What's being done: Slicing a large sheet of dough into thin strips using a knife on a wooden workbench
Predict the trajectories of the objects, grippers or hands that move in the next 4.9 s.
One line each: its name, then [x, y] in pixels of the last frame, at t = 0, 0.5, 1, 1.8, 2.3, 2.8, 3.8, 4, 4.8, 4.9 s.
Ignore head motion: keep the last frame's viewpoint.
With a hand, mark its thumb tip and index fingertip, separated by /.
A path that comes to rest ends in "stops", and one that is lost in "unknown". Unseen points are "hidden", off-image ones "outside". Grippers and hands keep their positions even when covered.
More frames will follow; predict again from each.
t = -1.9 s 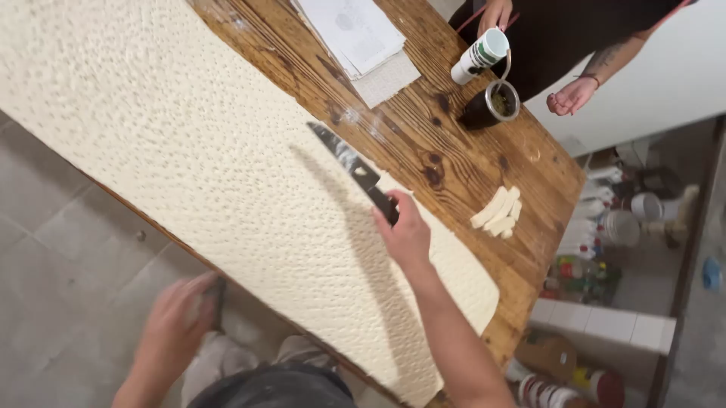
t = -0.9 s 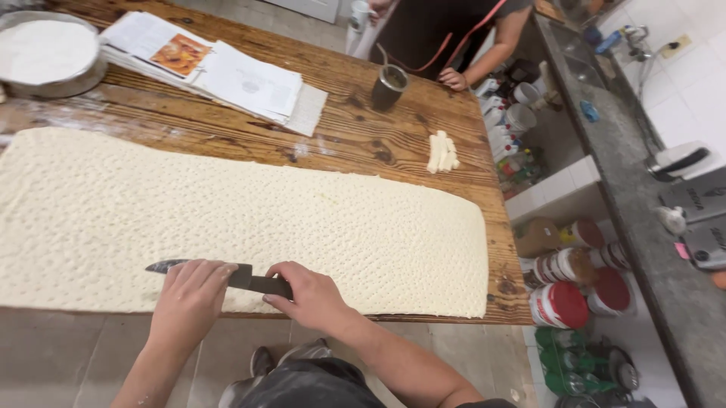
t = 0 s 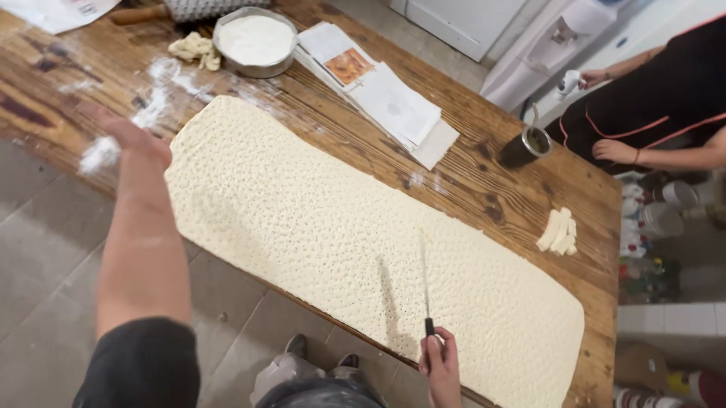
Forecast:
black kitchen knife: [428, 304] [507, 378] outside [615, 328] [593, 396] outside [542, 343] [541, 355] [458, 352] [446, 347]
short thin dough strip: hidden hidden hidden hidden [586, 365] [578, 381] [504, 363] [464, 356] hidden hidden
left hand: [79, 105]/[105, 116] [377, 301]/[377, 275] [427, 364]/[431, 345] [586, 330]/[586, 309] [587, 330]/[588, 309] [574, 365]/[589, 364] [498, 341]/[511, 353] [446, 337]/[465, 348] [225, 156]/[210, 143] [166, 173]/[135, 163]
right hand: [429, 341]/[426, 332] [490, 394]/[486, 404] outside [610, 353]/[615, 330] outside/[599, 407] outside [518, 386]/[532, 363] [518, 404]/[525, 374] [442, 371]/[443, 377] [429, 370]/[429, 381]

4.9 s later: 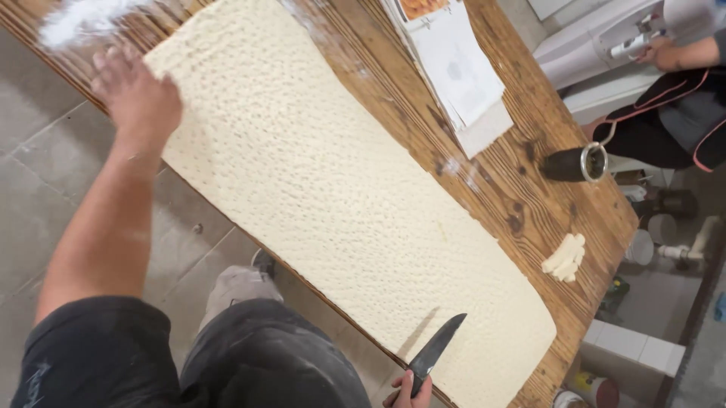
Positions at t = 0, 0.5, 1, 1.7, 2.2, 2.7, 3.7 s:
black kitchen knife: [433, 350] [346, 340] [294, 197] outside [143, 2] [100, 72] [138, 337]
left hand: [171, 80]/[130, 53] [139, 102]/[124, 73] [111, 58]/[108, 31] outside outside outside/[179, 7] [145, 81]/[178, 49]
right hand: [411, 367]/[408, 376] [317, 363]/[318, 360] unknown

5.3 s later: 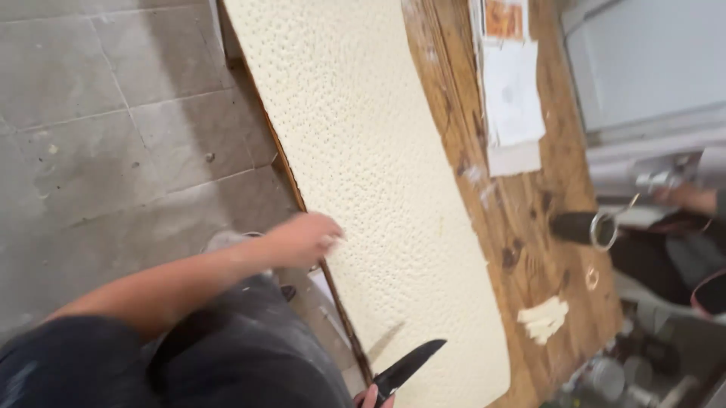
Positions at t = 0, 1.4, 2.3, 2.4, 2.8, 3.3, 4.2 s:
black kitchen knife: [403, 369] outside [214, 6] [218, 11] outside outside [221, 21]
long thin dough strip: hidden hidden hidden hidden outside outside [223, 30]
left hand: [330, 245]/[341, 235] [192, 29]/[193, 23] outside/[210, 12] [204, 6]/[212, 22] [207, 8]/[216, 26] outside [207, 27]/[208, 25]
right hand: [375, 376]/[377, 366] [216, 17]/outside [233, 55]/[229, 14] [237, 60]/[233, 21] [219, 22]/outside outside [234, 55]/[238, 26]

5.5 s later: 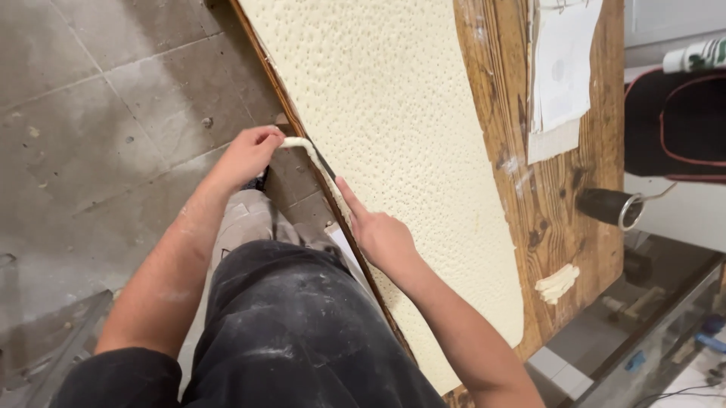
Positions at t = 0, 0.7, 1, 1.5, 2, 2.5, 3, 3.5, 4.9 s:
black kitchen knife: [328, 169] [361, 250] [364, 264] [401, 337] [431, 399] [439, 403] outside [481, 407] [435, 130]
long thin dough strip: [304, 144] [312, 182] [322, 226] [355, 259] [372, 291] [400, 333] outside [456, 338] outside
left hand: [278, 141]/[286, 145] [291, 189]/[303, 202] [325, 221]/[316, 224] [371, 282]/[360, 288] [382, 302]/[374, 302] [409, 349]/[404, 351] outside outside/[485, 392] outside
right hand: [352, 218]/[338, 180] [382, 293]/[367, 258] [382, 300]/[376, 268] [420, 375]/[408, 343] outside/[438, 406] outside/[446, 407] outside outside/[475, 404] [413, 159]/[417, 151]

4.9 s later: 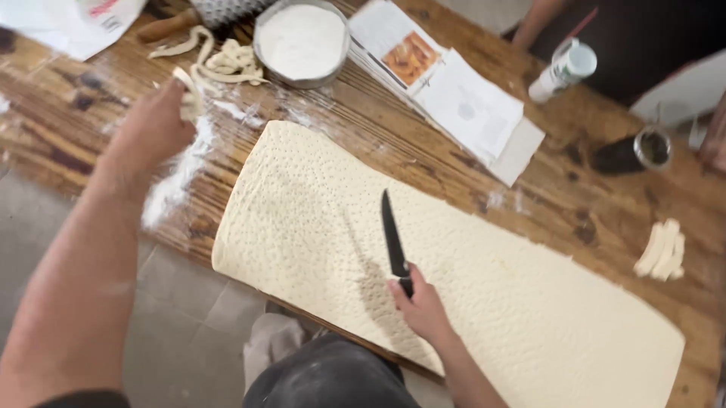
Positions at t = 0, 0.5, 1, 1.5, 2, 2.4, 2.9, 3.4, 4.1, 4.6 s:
black kitchen knife: [395, 246] [386, 267] [299, 123] [293, 122] [340, 148] [385, 170] [444, 202] [516, 235] [623, 288] [717, 362]
long thin dough strip: [187, 93] [222, 65] stops
left hand: [183, 127]/[188, 100] [249, 100]/[264, 87] [262, 155]/[272, 133] [262, 153]/[276, 128] [262, 150]/[276, 128] [262, 156]/[277, 133] [344, 177]/[338, 148] [479, 241]/[476, 213] stops
right hand: [392, 282]/[397, 267] [361, 278]/[377, 272] [321, 125]/[296, 111] [319, 126]/[299, 111] [383, 170]/[347, 142] [439, 171]/[392, 163] [504, 209]/[459, 197] [578, 252]/[539, 237] [701, 313]/[644, 288] outside

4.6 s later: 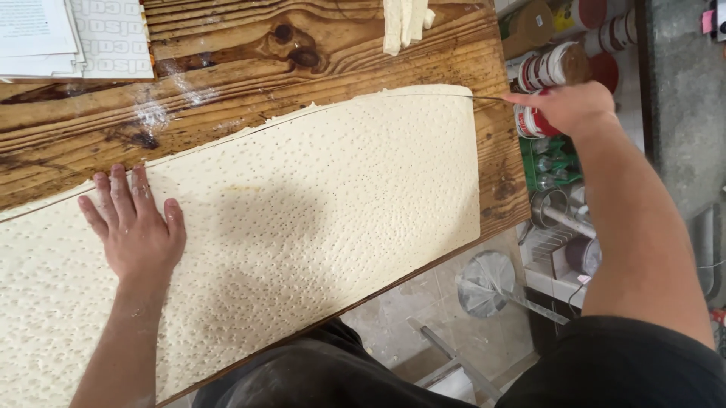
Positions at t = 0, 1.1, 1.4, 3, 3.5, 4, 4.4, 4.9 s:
black kitchen knife: [495, 99] [342, 250] stops
long thin dough strip: [227, 138] [139, 150] [135, 242] hidden hidden outside outside hidden
left hand: [168, 201]/[135, 166] [146, 131]/[138, 130] [148, 227]/[164, 183] outside outside outside outside unknown
right hand: [581, 103]/[504, 88] [361, 270]/[366, 236] [316, 167]/[343, 117] unknown

